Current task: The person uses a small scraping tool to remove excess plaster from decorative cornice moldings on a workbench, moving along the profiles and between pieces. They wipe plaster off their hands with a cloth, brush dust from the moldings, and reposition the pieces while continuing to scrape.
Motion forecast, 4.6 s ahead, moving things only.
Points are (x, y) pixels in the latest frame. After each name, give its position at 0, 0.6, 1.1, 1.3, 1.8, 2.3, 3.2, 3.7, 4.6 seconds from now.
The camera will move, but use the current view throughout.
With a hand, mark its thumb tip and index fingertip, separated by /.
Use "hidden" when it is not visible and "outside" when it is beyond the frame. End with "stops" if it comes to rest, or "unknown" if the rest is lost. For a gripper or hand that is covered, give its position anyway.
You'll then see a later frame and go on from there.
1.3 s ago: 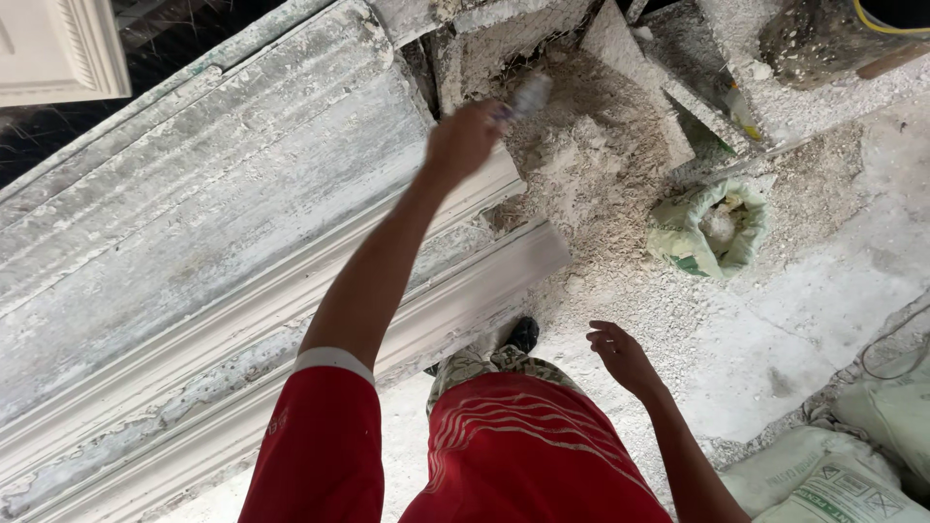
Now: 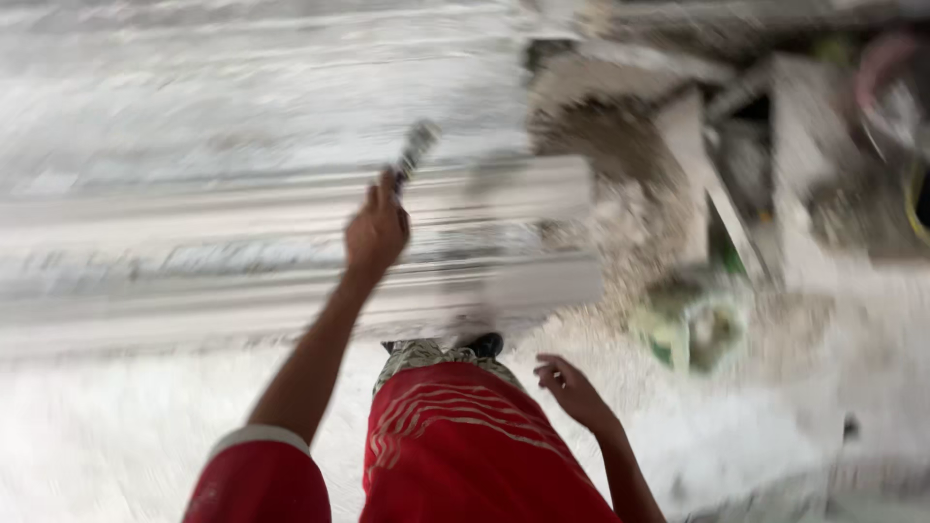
small metal scraper: (411, 157) (163, 399) (11, 496) (8, 497) outside outside outside outside outside
left hand: (397, 204)/(382, 166) (189, 409)/(176, 410) (41, 501)/(18, 501) (37, 499)/(20, 500) outside outside outside outside outside
right hand: (540, 369)/(536, 354) (327, 352)/(326, 342) (145, 429)/(146, 419) (101, 423)/(107, 413) outside outside outside outside outside

